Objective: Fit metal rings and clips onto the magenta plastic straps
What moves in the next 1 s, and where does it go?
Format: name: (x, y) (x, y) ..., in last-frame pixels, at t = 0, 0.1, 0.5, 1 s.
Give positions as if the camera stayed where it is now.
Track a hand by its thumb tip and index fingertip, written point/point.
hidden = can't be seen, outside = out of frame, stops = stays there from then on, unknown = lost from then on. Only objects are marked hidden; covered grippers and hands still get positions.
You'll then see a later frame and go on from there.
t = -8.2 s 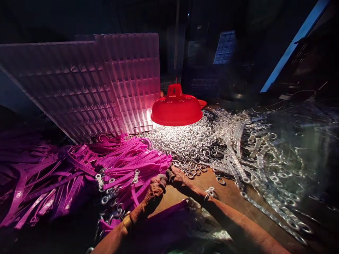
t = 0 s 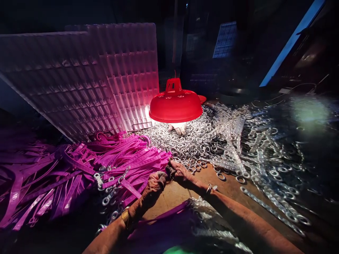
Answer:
left hand: (170, 175)/(165, 182) (169, 175)/(165, 182) (174, 198)/(168, 213) (182, 230)/(177, 252)
right hand: (169, 170)/(174, 171) (167, 169)/(173, 171) (178, 217)/(173, 210) outside/(181, 244)

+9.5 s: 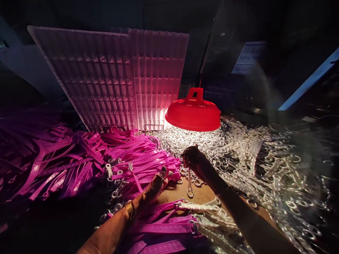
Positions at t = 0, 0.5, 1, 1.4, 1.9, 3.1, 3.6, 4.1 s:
magenta plastic strap: (160, 176) hidden hidden hidden hidden (160, 221) (148, 211) (148, 211)
long silver metal clip with ring end: (190, 182) hidden hidden hidden hidden (206, 206) (200, 202) (200, 202)
small metal ring: hidden hidden hidden (177, 192) hidden hidden (181, 202) (181, 202)
left hand: (167, 168)/(171, 181) (168, 172)/(162, 178) (173, 175)/(170, 184) (177, 185)/(172, 194) (187, 236)/outside (141, 222)/(137, 232) (153, 158)/(154, 154) (154, 161)/(157, 158)
right hand: (186, 151)/(186, 154) (173, 170)/(173, 172) (170, 170)/(173, 175) (175, 199)/(172, 190) outside/(182, 250) (207, 231)/(206, 222) (231, 188)/(224, 183) (236, 181)/(225, 169)

